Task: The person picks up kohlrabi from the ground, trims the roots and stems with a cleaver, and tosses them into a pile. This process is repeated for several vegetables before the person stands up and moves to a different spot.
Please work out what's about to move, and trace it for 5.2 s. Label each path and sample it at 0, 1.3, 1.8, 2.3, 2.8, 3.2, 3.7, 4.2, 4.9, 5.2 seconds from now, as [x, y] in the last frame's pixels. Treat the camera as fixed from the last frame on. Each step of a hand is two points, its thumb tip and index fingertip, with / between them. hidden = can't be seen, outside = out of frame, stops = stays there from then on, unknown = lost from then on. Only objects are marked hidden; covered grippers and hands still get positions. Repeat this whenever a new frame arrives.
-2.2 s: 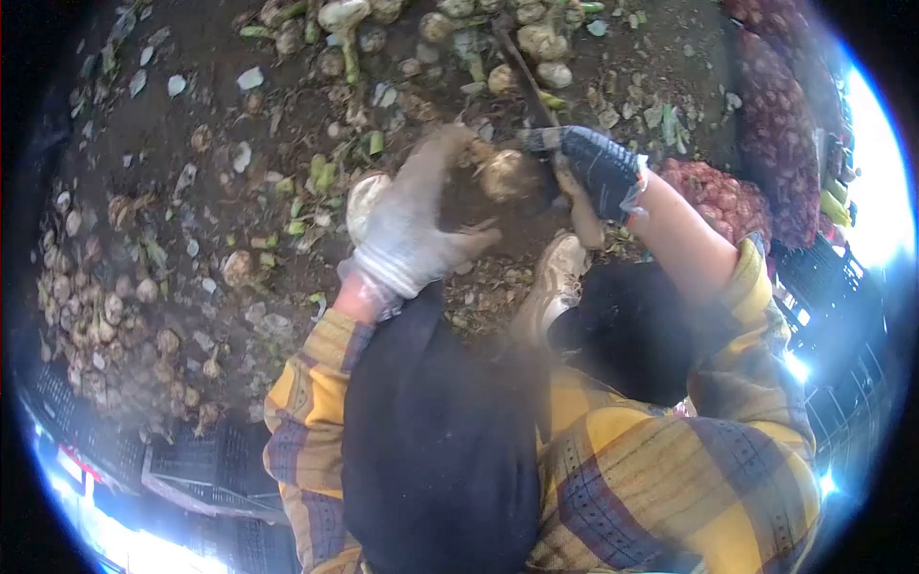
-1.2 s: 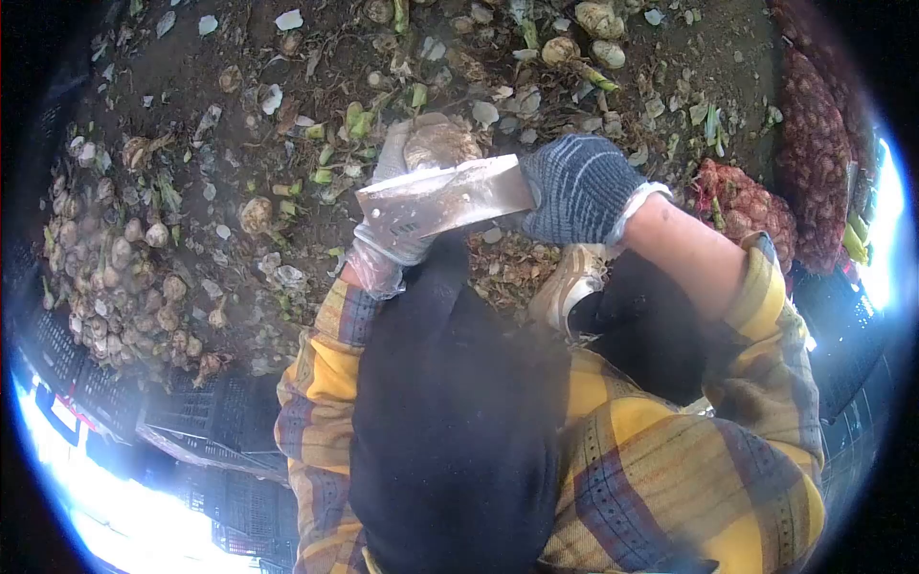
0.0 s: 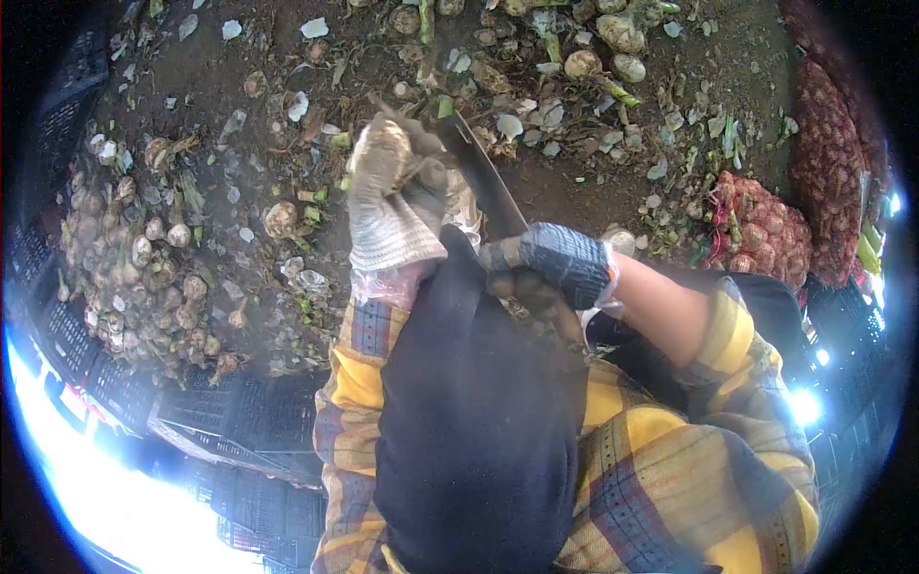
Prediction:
steel cleaver: [481, 172] outside [523, 89] [454, 208] [453, 215] [452, 220] [473, 199] [463, 227] [487, 155] [473, 156]
large muddy kohlrabi: [620, 32] [587, 29] [436, 131] [450, 150] [456, 156] [461, 160] [466, 165] [458, 185] [340, 156] [353, 149]
left hand: [380, 144]/[385, 121] [456, 109]/[433, 94] [470, 154]/[449, 102] [481, 185]/[431, 123] unknown
right hand: [487, 257]/[493, 284] [670, 41]/[674, 40] [535, 174]/[554, 164] [536, 231]/[554, 185] [537, 231]/[554, 202] [538, 228]/[549, 201] [549, 209]/[561, 185] [548, 230]/[559, 200] [498, 248]/[502, 277] [470, 251]/[475, 277]

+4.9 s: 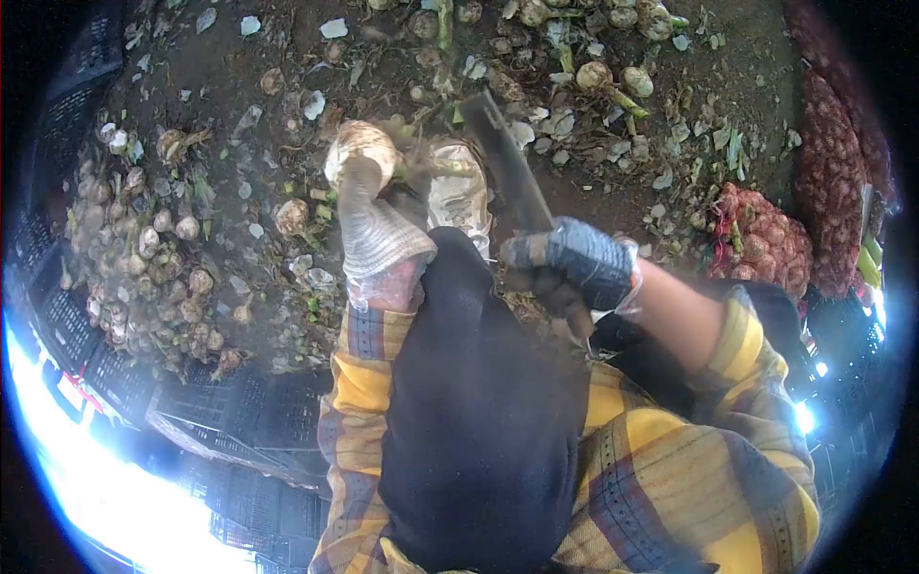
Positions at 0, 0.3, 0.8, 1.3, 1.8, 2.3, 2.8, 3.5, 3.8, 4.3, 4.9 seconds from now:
steel cleaver: [505, 161] [490, 161] outside outside [525, 102] [471, 205] [498, 190] [498, 170] [484, 116] outside outside
green-stemmed kohlrabi: [534, 11] [534, 11] [544, 14] [552, 17] [469, 141] [473, 155] [478, 159] [378, 139] [409, 136] hidden hidden
left hand: [367, 156]/[370, 128] [373, 151]/[396, 116] [86, 305]/[82, 275] [421, 112]/[409, 102] [517, 161]/[468, 110] [509, 189]/[465, 128] [524, 209]/[488, 148] [378, 128]/[399, 121] [431, 138]/[420, 103] [202, 207]/[205, 202] [380, 108]/[361, 108]
right hand: [514, 250]/[515, 278] [486, 252]/[488, 278] [590, 11]/[610, 10] [584, 43]/[600, 55] [548, 180]/[561, 167] [550, 228]/[568, 195] [574, 210]/[584, 181] [504, 258]/[505, 280] [492, 202]/[511, 214] outside outside

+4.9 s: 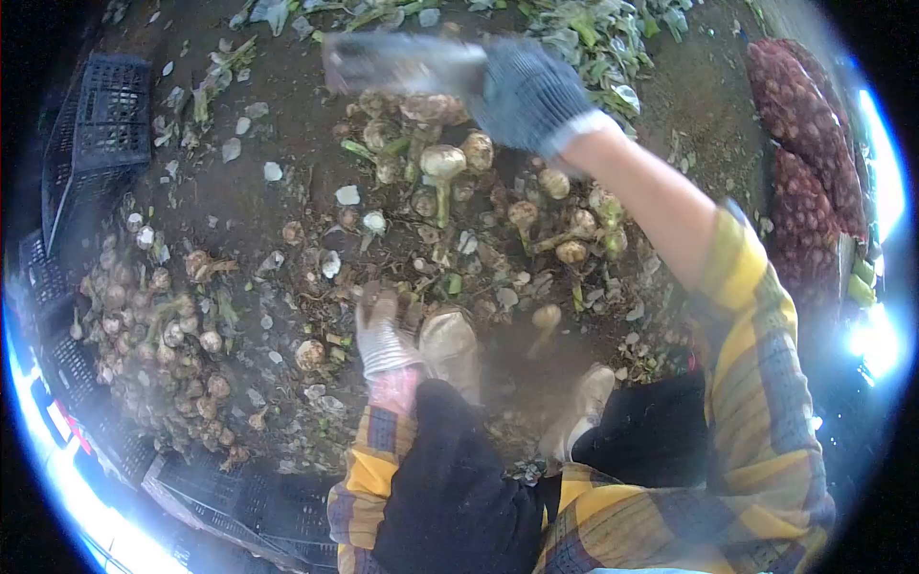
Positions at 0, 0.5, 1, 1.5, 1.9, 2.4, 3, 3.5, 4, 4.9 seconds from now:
steel cleaver: [402, 66] [442, 120] [370, 145] [377, 252] [439, 63] [525, 65] [414, 164] [399, 186] [370, 260] [552, 200]
left hand: [391, 296]/[374, 286] [399, 283]/[386, 271] [406, 295]/[390, 282] [394, 300]/[384, 289] [400, 307]/[390, 294] [413, 300]/[402, 283] [413, 278]/[411, 252] [404, 295]/[411, 293] [411, 307]/[418, 276] [402, 238]/[394, 217]
right hand: [481, 85]/[489, 62] [497, 142]/[510, 127] [450, 155]/[442, 126] [454, 246]/[452, 227] [485, 92]/[493, 77] [538, 127]/[558, 114] [467, 243]/[474, 226] [464, 205]/[466, 188] [428, 327]/[443, 287] [546, 284]/[563, 272]

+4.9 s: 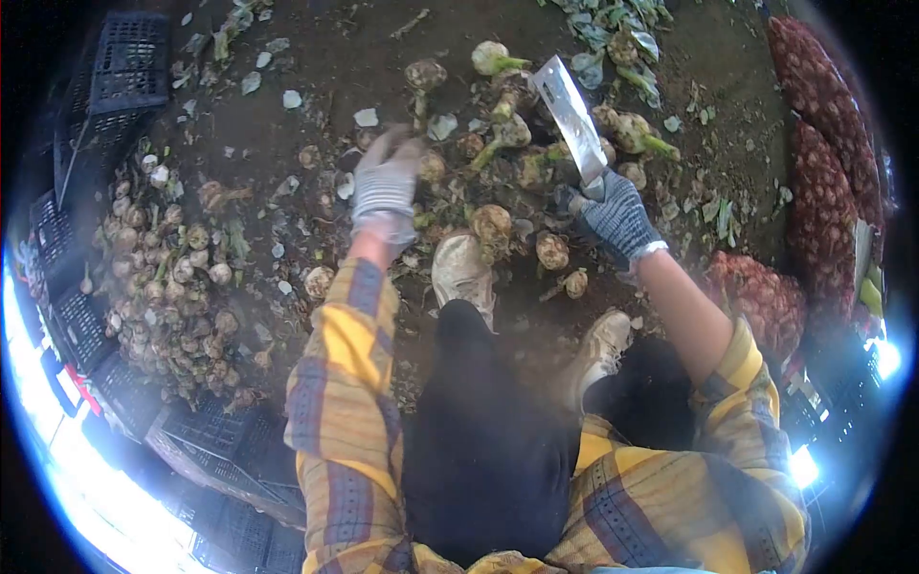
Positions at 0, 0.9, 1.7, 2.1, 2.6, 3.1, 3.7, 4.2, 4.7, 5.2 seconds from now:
steel cleaver: [570, 118] [462, 159] [500, 141] [585, 142] [676, 100] [566, 137] [685, 378] [669, 478] [640, 541] [743, 554]
small brown kohlrabi: hidden [359, 199] [407, 237] hidden hidden hidden hidden hidden hidden hidden
left hand: [419, 145]/[412, 128] [340, 192]/[351, 183] [384, 215]/[420, 192] unknown
right hand: [564, 199]/[582, 192] [507, 197]/[519, 184] [489, 239]/[514, 217] [555, 218]/[576, 219] [651, 150]/[665, 164] [596, 193]/[601, 192] [663, 442]/[673, 417] [619, 510]/[624, 482] [592, 547]/[602, 526] [619, 536]/[659, 475]

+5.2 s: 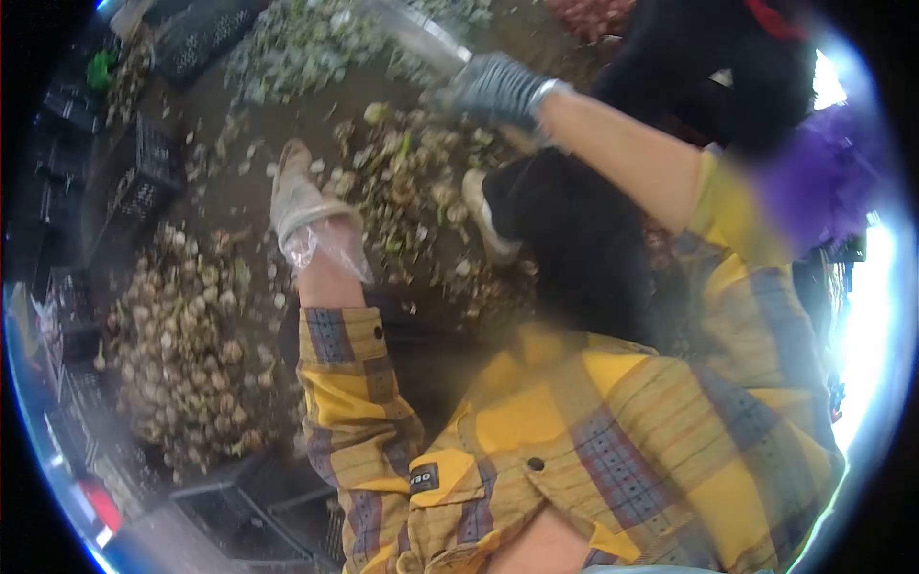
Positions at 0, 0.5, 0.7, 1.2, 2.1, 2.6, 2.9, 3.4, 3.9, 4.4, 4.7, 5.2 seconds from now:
steel cleaver: [416, 34] [430, 97] [424, 124] [428, 104] [402, 164] [431, 138] [426, 102] [411, 122] [399, 127] [404, 137] [409, 144] [414, 126]
round muddy kohlrabi: hidden [401, 158] [401, 158] [394, 130] [404, 162] [405, 160] [364, 137] [341, 150] [344, 134] [339, 158] hidden hidden
left hand: [296, 156]/[295, 155] [313, 88]/[313, 90] [354, 111]/[353, 112] [405, 110]/[402, 122] [404, 139]/[404, 137] [428, 142]/[411, 134] [377, 110]/[381, 117] [352, 120]/[355, 130] [347, 110]/[357, 114] [340, 130]/[344, 138] [288, 201]/[286, 208] [288, 160]/[283, 163]
right hand: [439, 112]/[445, 100] [442, 137]/[451, 130] [432, 147]/[447, 147] [425, 137]/[430, 146] [443, 164]/[447, 160] [449, 153]/[458, 157] [433, 126]/[440, 143] [418, 140]/[420, 158] [414, 146]/[417, 164] [416, 154]/[418, 166] [424, 162]/[424, 176] [423, 151]/[427, 161]

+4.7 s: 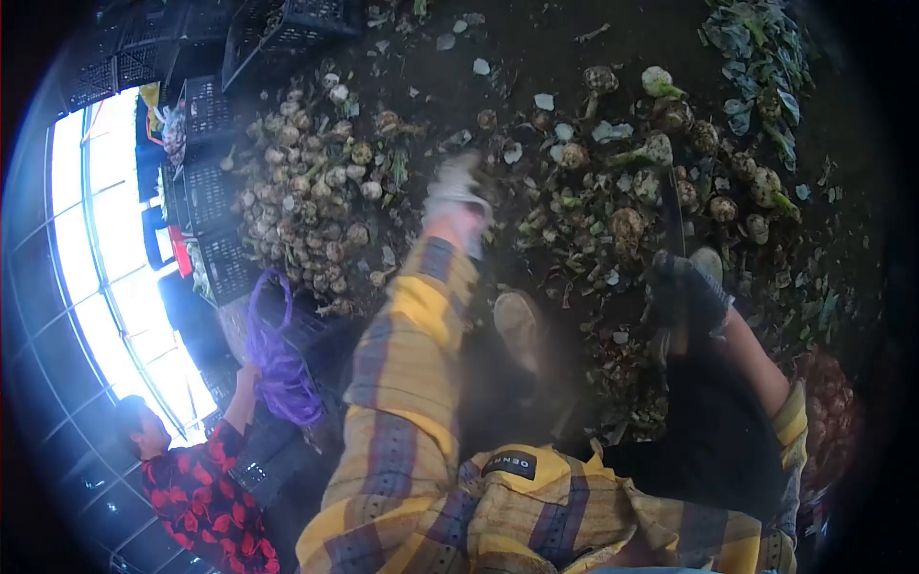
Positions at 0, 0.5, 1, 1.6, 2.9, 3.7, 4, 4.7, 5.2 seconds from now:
steel cleaver: [673, 212] [697, 201] [716, 211] hidden [674, 259] [655, 350] [670, 326] [681, 283] [668, 300]
pale long-stemmed kohlrabi: [658, 148] [658, 148] [643, 167] [620, 197] hidden hidden hidden hidden hidden
left hand: [472, 158]/[466, 165] [487, 116]/[481, 108] [668, 168]/[640, 132] [650, 217]/[619, 182] [486, 424]/[473, 363] [363, 567]/[338, 536] outside/[250, 554] [265, 480]/[246, 444] [326, 433]/[321, 422]
right hand: [668, 263]/[654, 276] [677, 260]/[670, 272] [692, 257]/[686, 273] [688, 263]/[686, 271] [711, 352]/[753, 309] [691, 424]/[732, 374] [714, 393]/[743, 358] [727, 357]/[748, 318] [714, 380]/[754, 339]

